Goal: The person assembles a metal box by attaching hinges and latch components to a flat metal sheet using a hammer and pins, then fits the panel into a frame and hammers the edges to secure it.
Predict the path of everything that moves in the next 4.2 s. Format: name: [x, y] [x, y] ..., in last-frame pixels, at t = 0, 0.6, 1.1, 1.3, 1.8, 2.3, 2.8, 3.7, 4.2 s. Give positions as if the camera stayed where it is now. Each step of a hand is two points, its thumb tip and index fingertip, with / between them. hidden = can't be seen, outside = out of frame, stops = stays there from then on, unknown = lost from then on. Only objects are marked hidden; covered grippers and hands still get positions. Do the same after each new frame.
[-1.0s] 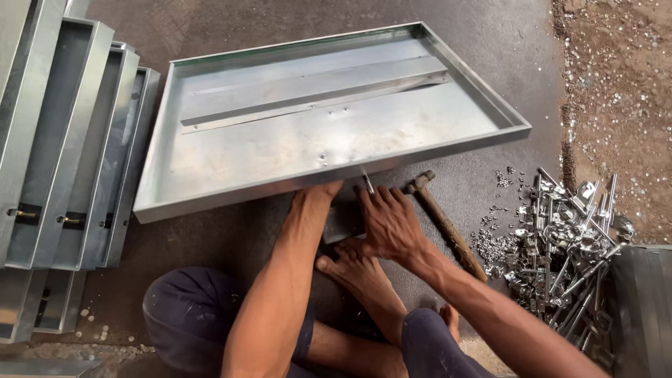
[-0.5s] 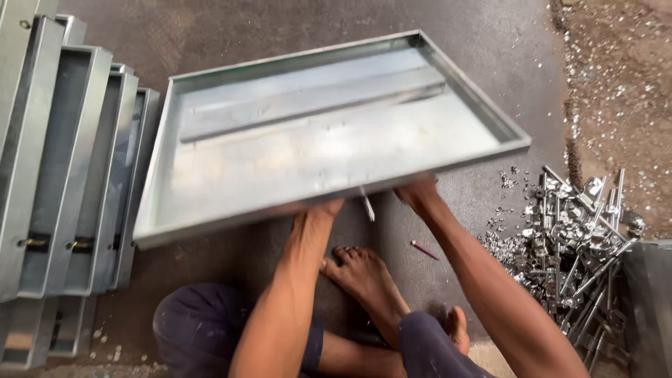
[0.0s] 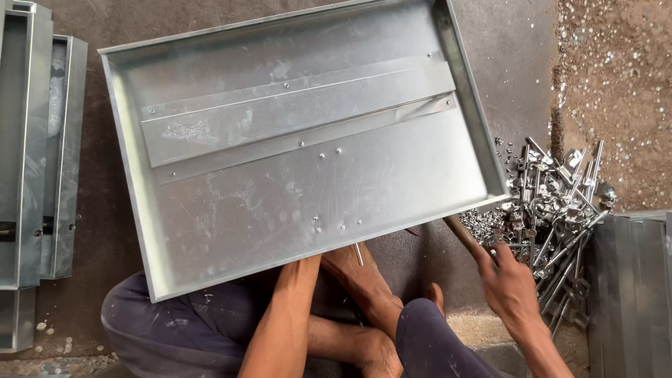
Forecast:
galvanized metal tray panel: [299, 142] [298, 139] [296, 136] [296, 133] [307, 130] [344, 128] [341, 117] [346, 114] [346, 114]
wooden-handled hammer: [464, 235] [394, 196] [386, 174] [497, 136] [380, 173] [470, 140] [459, 139] [561, 171] [399, 181]
left hand: [320, 190]/[327, 180] [321, 180]/[325, 169] [326, 184]/[327, 172] [326, 181]/[327, 169] [331, 182]/[328, 170] [365, 182]/[359, 170] [379, 231]/[371, 213] [345, 229]/[382, 163] [347, 227]/[381, 160]
right hand: [483, 256]/[490, 260] [415, 235]/[414, 251] [409, 214]/[414, 239] [462, 230]/[443, 239] [411, 221]/[412, 242] [453, 209]/[467, 206] [446, 204]/[457, 199] [476, 233]/[454, 229] [424, 228]/[417, 225]

